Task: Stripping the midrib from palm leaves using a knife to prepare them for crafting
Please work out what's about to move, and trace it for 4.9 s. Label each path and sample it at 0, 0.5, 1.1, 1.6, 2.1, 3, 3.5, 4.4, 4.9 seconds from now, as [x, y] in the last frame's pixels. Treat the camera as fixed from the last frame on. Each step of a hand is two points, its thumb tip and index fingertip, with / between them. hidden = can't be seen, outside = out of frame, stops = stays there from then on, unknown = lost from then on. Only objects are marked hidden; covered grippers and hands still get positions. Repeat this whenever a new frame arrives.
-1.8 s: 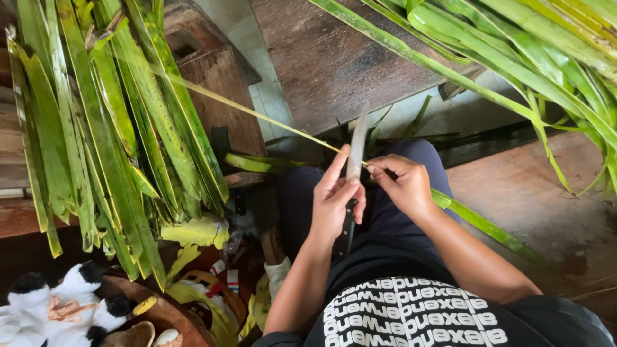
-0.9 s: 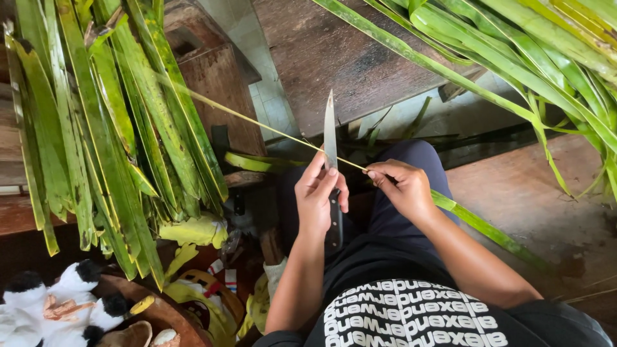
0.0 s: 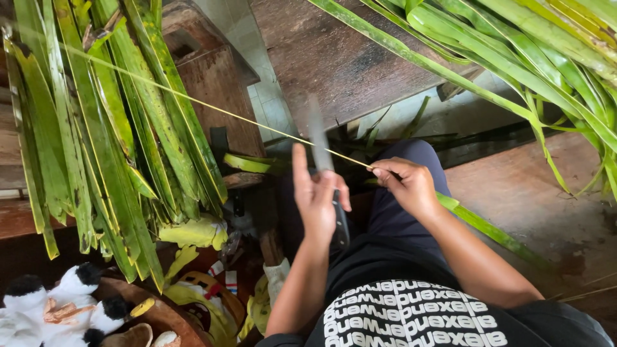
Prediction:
black-handled knife: [326, 172] [359, 182] [362, 184] [360, 183] [340, 174] [371, 190] [353, 178] [363, 182] [349, 180]
thin palm midrib with leafy end: [260, 125] [288, 113] [286, 109] [270, 111] [270, 119] [300, 101] [285, 107] [296, 102] [293, 114]
left hand: [327, 173]/[296, 146] [361, 184]/[354, 151] [365, 188]/[356, 154] [363, 187]/[353, 152] [343, 175]/[331, 148] [372, 194]/[366, 157] [355, 182]/[349, 151] [364, 190]/[355, 153] [350, 181]/[344, 152]

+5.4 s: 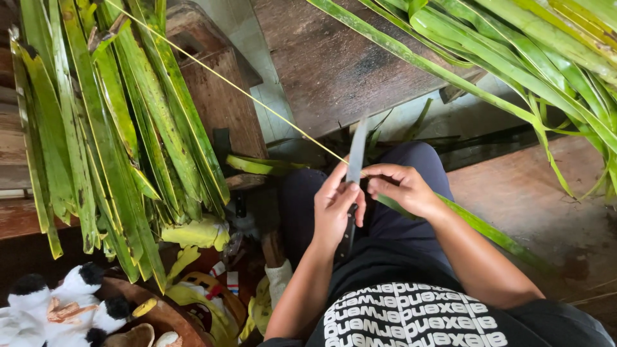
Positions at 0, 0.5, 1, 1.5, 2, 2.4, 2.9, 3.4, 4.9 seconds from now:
black-handled knife: [353, 183] [372, 194] [356, 189] [360, 188] [363, 191] [361, 190] [356, 190] [363, 192] [341, 182]
thin palm midrib with leafy end: [284, 120] [281, 118] [264, 130] [264, 126] [286, 115] [284, 120] [284, 117] [299, 115] [284, 123]
left hand: [356, 187]/[348, 154] [374, 199]/[364, 162] [360, 190]/[352, 159] [363, 189]/[354, 160] [367, 193]/[354, 155] [364, 197]/[356, 162] [359, 193]/[351, 159] [366, 197]/[355, 158] [345, 186]/[328, 154]

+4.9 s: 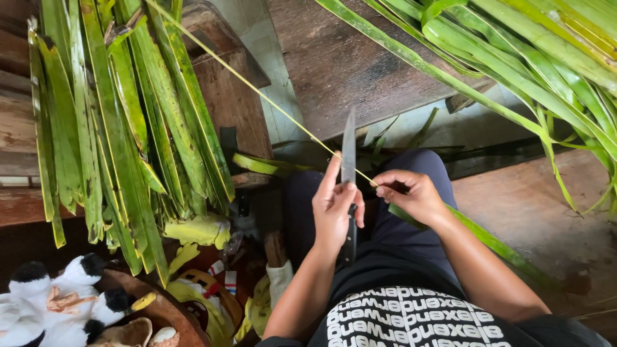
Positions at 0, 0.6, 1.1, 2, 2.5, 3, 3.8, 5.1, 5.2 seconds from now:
black-handled knife: [349, 183] [354, 183] [353, 182] [355, 184] [353, 186] [360, 189] [362, 187] [367, 189] [356, 182]
thin palm midrib with leafy end: [294, 121] [303, 123] [303, 129] [306, 131] [295, 129] [298, 138] [321, 145] [331, 148] [331, 152]
left hand: [352, 187]/[337, 154] [358, 186]/[345, 155] [356, 185]/[345, 154] [358, 188]/[347, 156] [355, 190]/[345, 157] [364, 192]/[355, 160] [367, 191]/[357, 158] [372, 193]/[362, 160] [360, 187]/[349, 156]
right hand: [378, 191]/[375, 183] [377, 181]/[374, 177] [376, 177]/[371, 176] [380, 181]/[375, 179] [382, 185]/[376, 180] [378, 181]/[376, 176] [385, 183]/[386, 178] [378, 180]/[379, 179] [380, 181]/[381, 180]

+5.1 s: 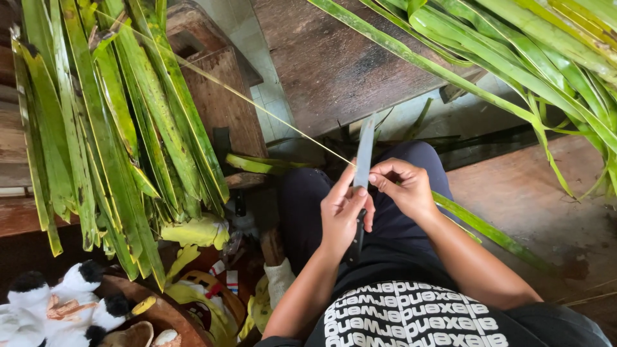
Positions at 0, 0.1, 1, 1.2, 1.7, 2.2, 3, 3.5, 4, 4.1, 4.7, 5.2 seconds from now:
black-handled knife: [361, 187] [349, 181] [355, 182] [369, 190] [370, 190] [365, 190] [366, 191] [363, 191] [343, 184] [341, 184] [320, 183] [350, 179]
thin palm midrib with leafy end: [323, 147] [323, 151] [337, 152] [348, 155] [361, 160] [374, 173] [387, 182] [403, 190] [415, 191] [413, 192] [405, 199] [418, 122]
left hand: [365, 191]/[355, 159] [353, 186]/[341, 155] [359, 188]/[347, 154] [372, 195]/[361, 159] [374, 194]/[364, 160] [369, 193]/[359, 160] [371, 194]/[361, 159] [366, 194]/[356, 160] [347, 184]/[331, 159] [351, 184]/[340, 167] [344, 172]/[344, 168] [351, 175]/[355, 169]
right hand: [371, 178]/[373, 177] [374, 179]/[374, 178] [384, 178]/[381, 182] [385, 178]/[385, 179] [380, 173]/[379, 170] [381, 178]/[378, 174] [374, 178]/[373, 176] [371, 177]/[370, 176] [369, 171]/[369, 163] [369, 163]/[364, 163] [358, 184]/[354, 187] [433, 158]/[429, 157]

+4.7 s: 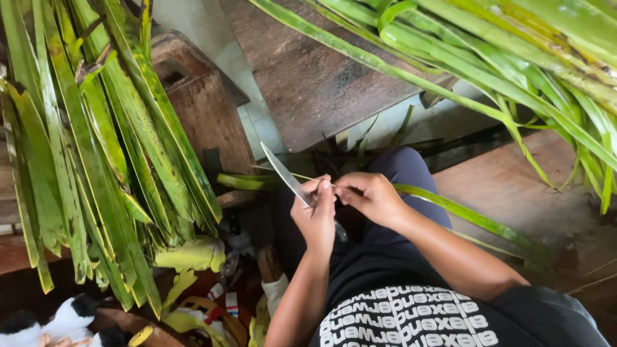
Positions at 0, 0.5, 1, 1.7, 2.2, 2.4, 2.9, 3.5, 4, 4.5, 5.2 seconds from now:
black-handled knife: [303, 195] [331, 189] [381, 202] [409, 218] [377, 184] [369, 192] [352, 190] [364, 206] [372, 206] [326, 186] [370, 201]
thin palm midrib with leafy end: [386, 204] [385, 132] [470, 125] [519, 171] [424, 164] [408, 183] [387, 186] [383, 187] [382, 188] [381, 197] [383, 183]
left hand: [326, 182]/[326, 178] [331, 186]/[336, 179] [382, 205]/[403, 212] [403, 184]/[422, 156] [374, 176]/[387, 163] [367, 184]/[377, 176] [351, 186]/[352, 165] [365, 199]/[362, 167] [374, 208]/[373, 172] [327, 181]/[318, 150] [373, 201]/[367, 165]
right hand: [340, 194]/[336, 196] [403, 165]/[399, 164] [458, 126]/[460, 111] outside [439, 171]/[423, 184] [409, 196]/[408, 191] [394, 196]/[385, 191] [392, 193]/[378, 193] [390, 198]/[377, 196] [396, 204]/[385, 210] [379, 182]/[372, 188]

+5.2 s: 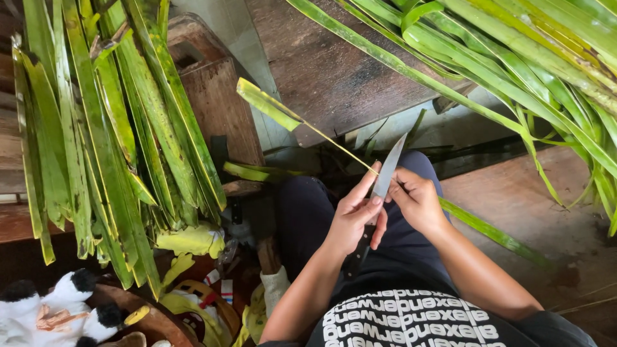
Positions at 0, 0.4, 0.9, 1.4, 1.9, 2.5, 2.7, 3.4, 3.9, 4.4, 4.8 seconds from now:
black-handled knife: [376, 200] [358, 189] [353, 187] [360, 194] [353, 191] [356, 193] [335, 182] [330, 178] [354, 187] [352, 191] [349, 191]
thin palm midrib with leafy end: [390, 183] [384, 183] [384, 183] [384, 180] [378, 179] [375, 178] [378, 181] [384, 189] [394, 191] stops
left hand: [379, 201]/[376, 164] [360, 186]/[358, 156] [353, 182]/[339, 150] [363, 186]/[347, 147] [357, 185]/[353, 156] [361, 190]/[355, 159] [335, 175]/[327, 151] [331, 173]/[321, 150] [357, 187]/[352, 162] [355, 189]/[351, 163] [352, 188]/[349, 163]
right hand: [387, 182]/[379, 188] [390, 187]/[380, 189] [392, 187]/[381, 191] [394, 184]/[384, 189] [383, 179]/[373, 187] [381, 180]/[373, 187] [384, 183]/[377, 190] [390, 193]/[380, 194] [367, 175]/[361, 172] stops

